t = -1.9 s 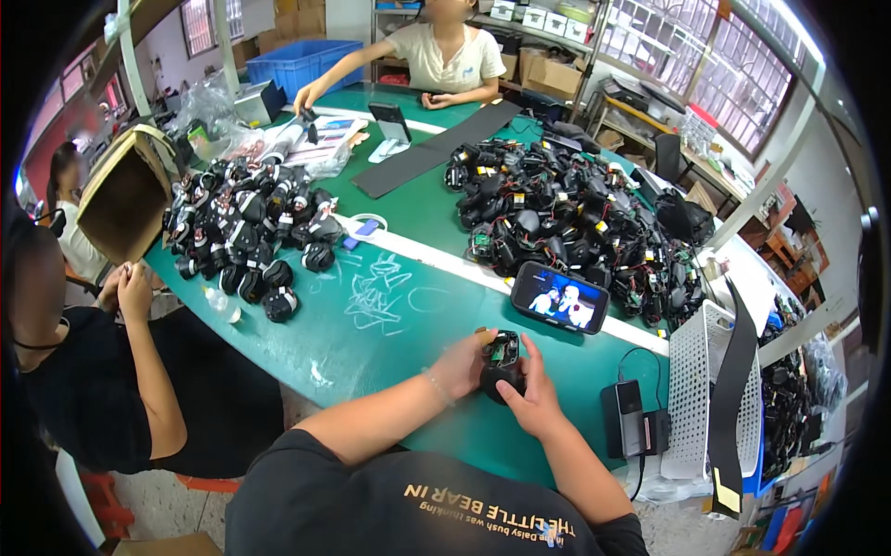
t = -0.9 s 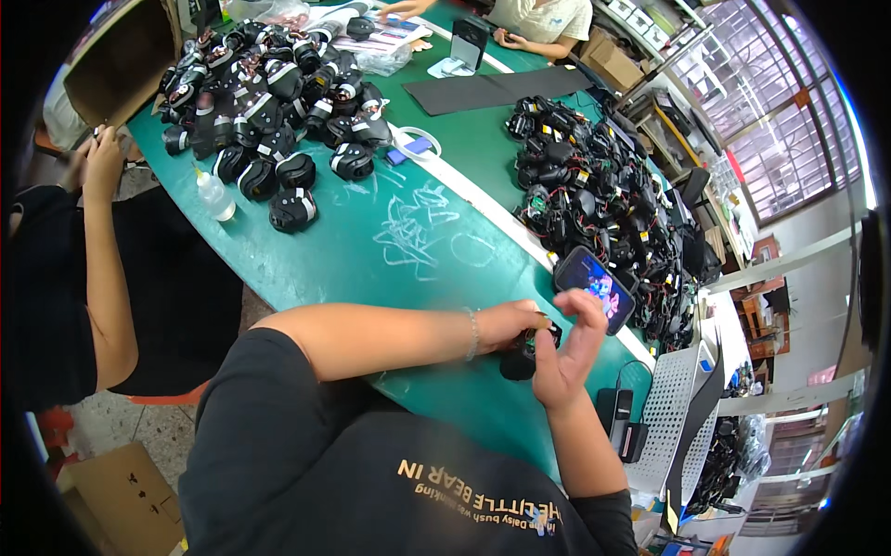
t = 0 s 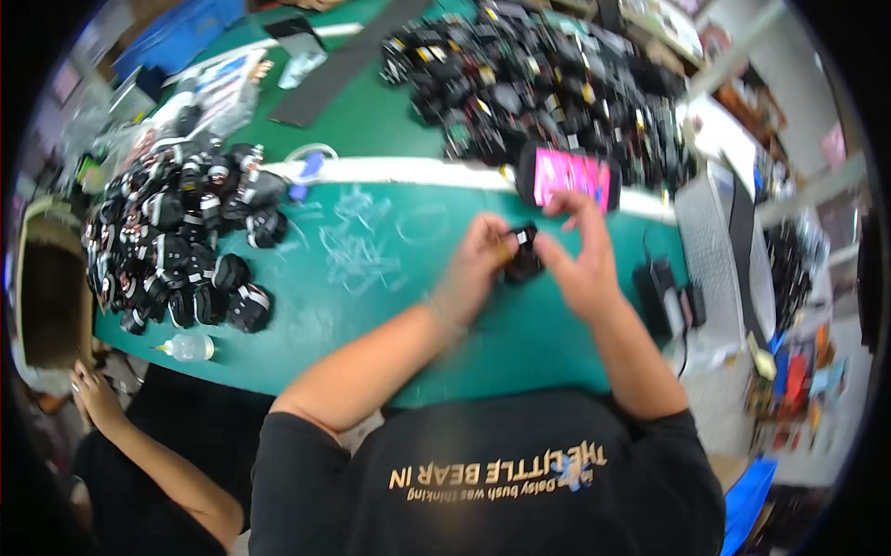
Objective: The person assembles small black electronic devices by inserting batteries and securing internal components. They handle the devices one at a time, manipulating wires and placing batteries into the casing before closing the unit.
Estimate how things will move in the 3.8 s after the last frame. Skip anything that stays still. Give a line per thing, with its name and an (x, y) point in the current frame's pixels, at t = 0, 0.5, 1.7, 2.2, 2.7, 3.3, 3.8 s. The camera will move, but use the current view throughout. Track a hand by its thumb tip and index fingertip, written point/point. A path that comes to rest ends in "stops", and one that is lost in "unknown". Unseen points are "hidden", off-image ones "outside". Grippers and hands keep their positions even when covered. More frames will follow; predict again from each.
black electronic device with wired battery: (522, 254) (598, 357) (589, 346) (613, 317) (607, 319) (610, 306) (754, 209)
left hand: (513, 245)/(513, 231) (587, 373)/(595, 335) (574, 318)/(579, 312) (602, 348)/(596, 326) (588, 370)/(602, 343) (584, 365)/(615, 336) (565, 332)/(565, 292)
right hand: (533, 247)/(545, 207) (591, 380)/(599, 335) (607, 337)/(596, 308) (631, 311)/(627, 284) (612, 315)/(610, 305) (618, 306)/(595, 310) (767, 199)/(764, 193)

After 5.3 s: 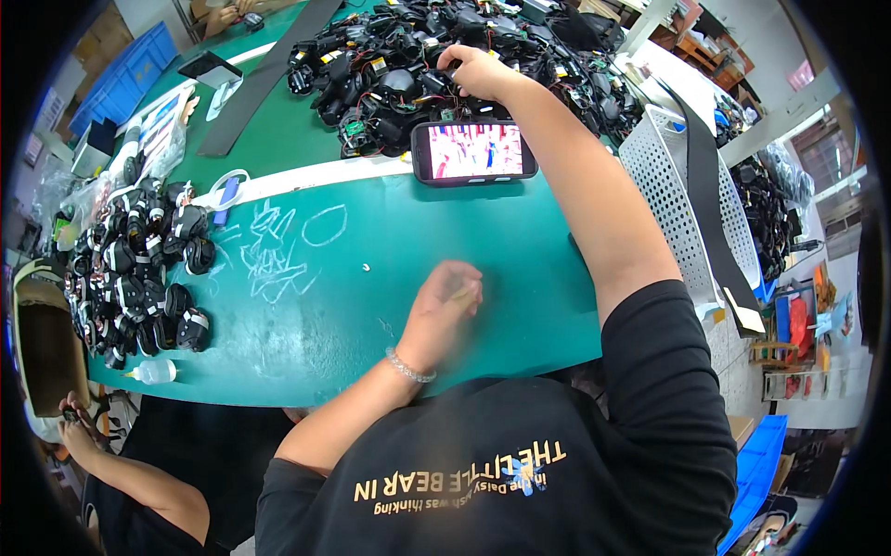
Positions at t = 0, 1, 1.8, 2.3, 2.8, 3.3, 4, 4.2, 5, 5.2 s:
black electronic device with wired battery: hidden (481, 221) (508, 302) (473, 287) (512, 279) (511, 333) (456, 284) (452, 286) (455, 304) (439, 295)
left hand: (476, 283)/(480, 277) (415, 263)/(450, 238) (503, 331)/(496, 306) (489, 301)/(479, 280) (484, 335)/(488, 310) (508, 329)/(507, 304) (448, 285)/(445, 273) (450, 290)/(445, 274) (459, 314)/(447, 286) (442, 299)/(425, 267)
right hand: (452, 79)/(437, 68) (490, 139)/(461, 127) (529, 253)/(519, 234) (495, 305)/(496, 266) (533, 268)/(525, 227) (506, 312)/(481, 281) (498, 294)/(479, 264) (505, 285)/(496, 259) (489, 291)/(492, 279) (488, 294)/(495, 280)

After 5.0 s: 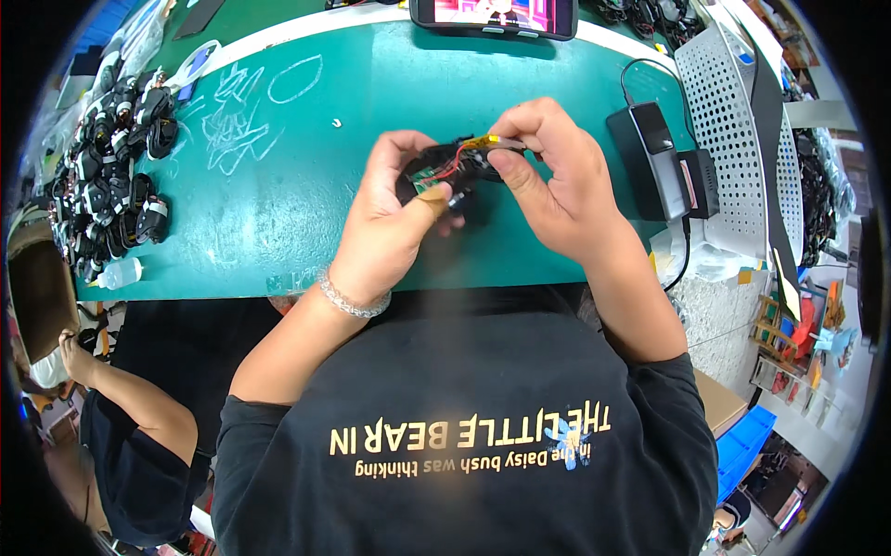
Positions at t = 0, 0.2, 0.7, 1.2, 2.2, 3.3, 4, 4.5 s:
black electronic device with wired battery: (443, 170) (420, 155) (432, 147) (456, 170) (460, 164) (473, 159) (476, 170) (475, 186)
left hand: (450, 186)/(438, 148) (427, 163)/(408, 119) (440, 156)/(429, 93) (455, 180)/(475, 118) (471, 167)/(486, 114) (478, 163)/(498, 119) (486, 170)/(498, 127) (489, 168)/(484, 162)
right hand: (491, 154)/(497, 137) (491, 158)/(502, 139) (521, 168)/(526, 152) (492, 160)/(501, 142) (491, 138)/(499, 126) (496, 151)/(505, 135) (493, 162)/(504, 143) (483, 179)/(495, 166)

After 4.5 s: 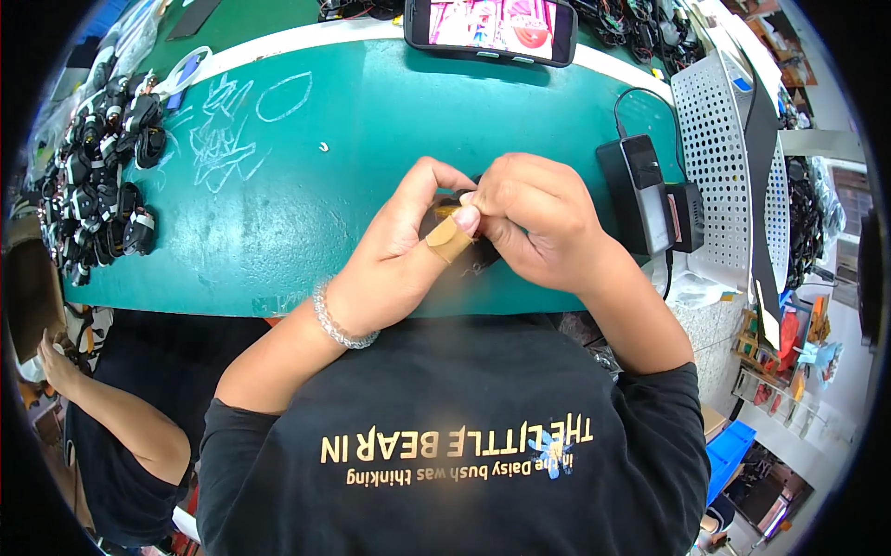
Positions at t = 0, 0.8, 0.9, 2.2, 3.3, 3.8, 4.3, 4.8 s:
black electronic device with wired battery: (458, 225) (462, 263) (461, 267) (470, 197) (456, 203) (465, 202) (470, 196) (439, 191)
left hand: (473, 210)/(469, 199) (445, 285)/(431, 238) (449, 294)/(433, 248) (437, 168)/(456, 166) (454, 200)/(452, 173) (432, 168)/(441, 149) (446, 179)/(442, 153) (442, 185)/(442, 161)
right hand: (467, 217)/(479, 206) (451, 281)/(472, 235) (451, 284)/(472, 239) (457, 198)/(477, 177) (461, 201)/(484, 188) (469, 195)/(487, 164) (464, 190)/(476, 157) (464, 185)/(464, 169)

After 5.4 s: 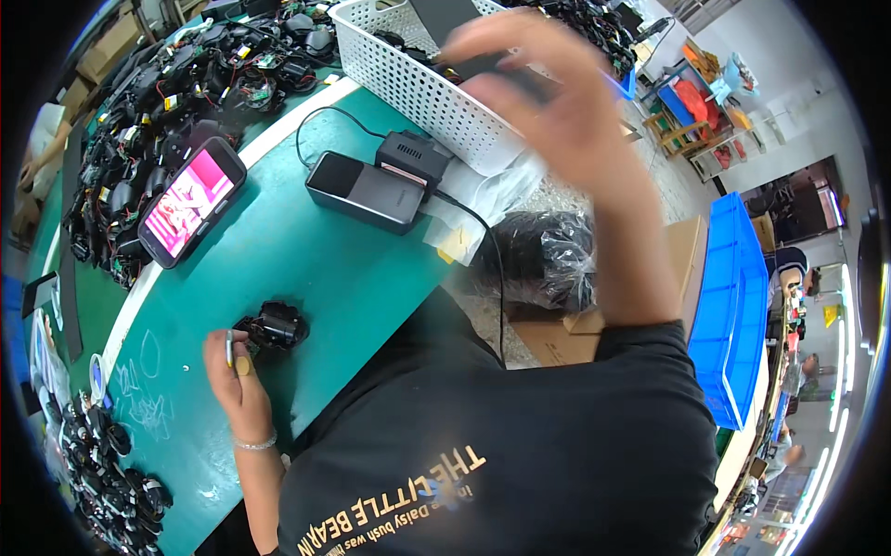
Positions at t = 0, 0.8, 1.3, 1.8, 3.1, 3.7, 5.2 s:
black electronic device with wired battery: (270, 328) (255, 341) (256, 340) (254, 339) (231, 349) (227, 350) (220, 333)
small black foam tape strip: hidden hidden (580, 120) (601, 85) (204, 333) (214, 332) (221, 338)
left hand: (239, 343)/(240, 335) (200, 349)/(222, 342) (199, 347)/(218, 339) (196, 349)/(214, 334) (224, 343)/(199, 326) (228, 345)/(197, 331) (232, 350)/(199, 339)
right hand: (472, 107)/(455, 63) (580, 125)/(570, 114) (584, 103)/(582, 107) (610, 83)/(600, 78) (201, 330)/(203, 316) (210, 333)/(205, 318) (216, 349)/(204, 312)

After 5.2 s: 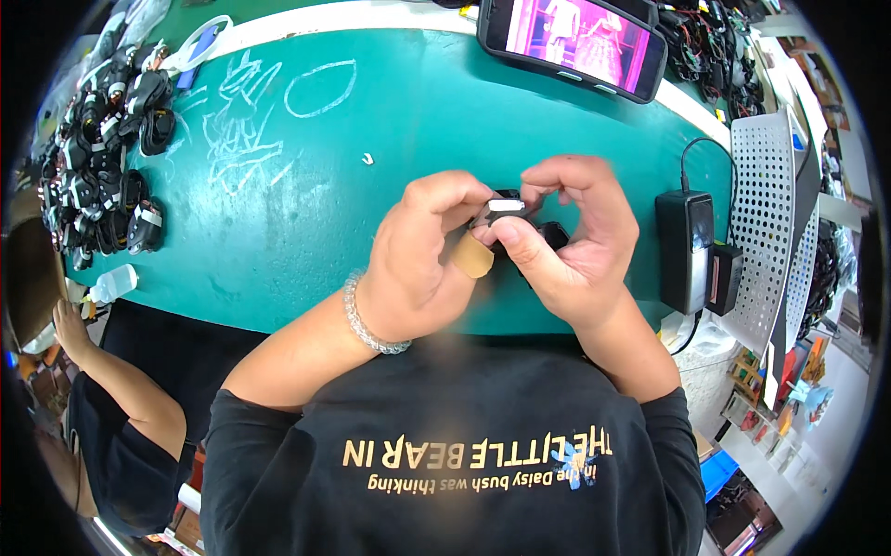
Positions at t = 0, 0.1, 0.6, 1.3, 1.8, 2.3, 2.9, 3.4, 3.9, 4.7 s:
black electronic device with wired battery: (521, 222) (525, 226) (545, 240) (550, 253) (548, 274) (483, 314) (484, 328) (484, 338) (492, 311) (489, 277)
small black foam tape strip: (512, 227) (522, 223) (523, 234) (509, 251) (503, 280) (494, 322) (492, 333) (476, 335) (491, 318) (547, 225)
left hand: (492, 239)/(479, 189) (489, 237)/(480, 189) (490, 237)/(496, 205) (464, 226)/(484, 222) (463, 254)/(477, 264) (464, 303)/(481, 294) (465, 321)/(484, 306) (476, 312)/(482, 299) (487, 287)/(511, 288) (516, 228)/(520, 246)
right hand: (489, 226)/(532, 180) (489, 231)/(526, 189) (497, 242)/(521, 218) (501, 258)/(526, 247) (495, 289)/(517, 271) (487, 334)/(509, 309) (488, 348)/(505, 303) (480, 359)/(479, 315) (482, 331)/(495, 298) (560, 226)/(554, 197)

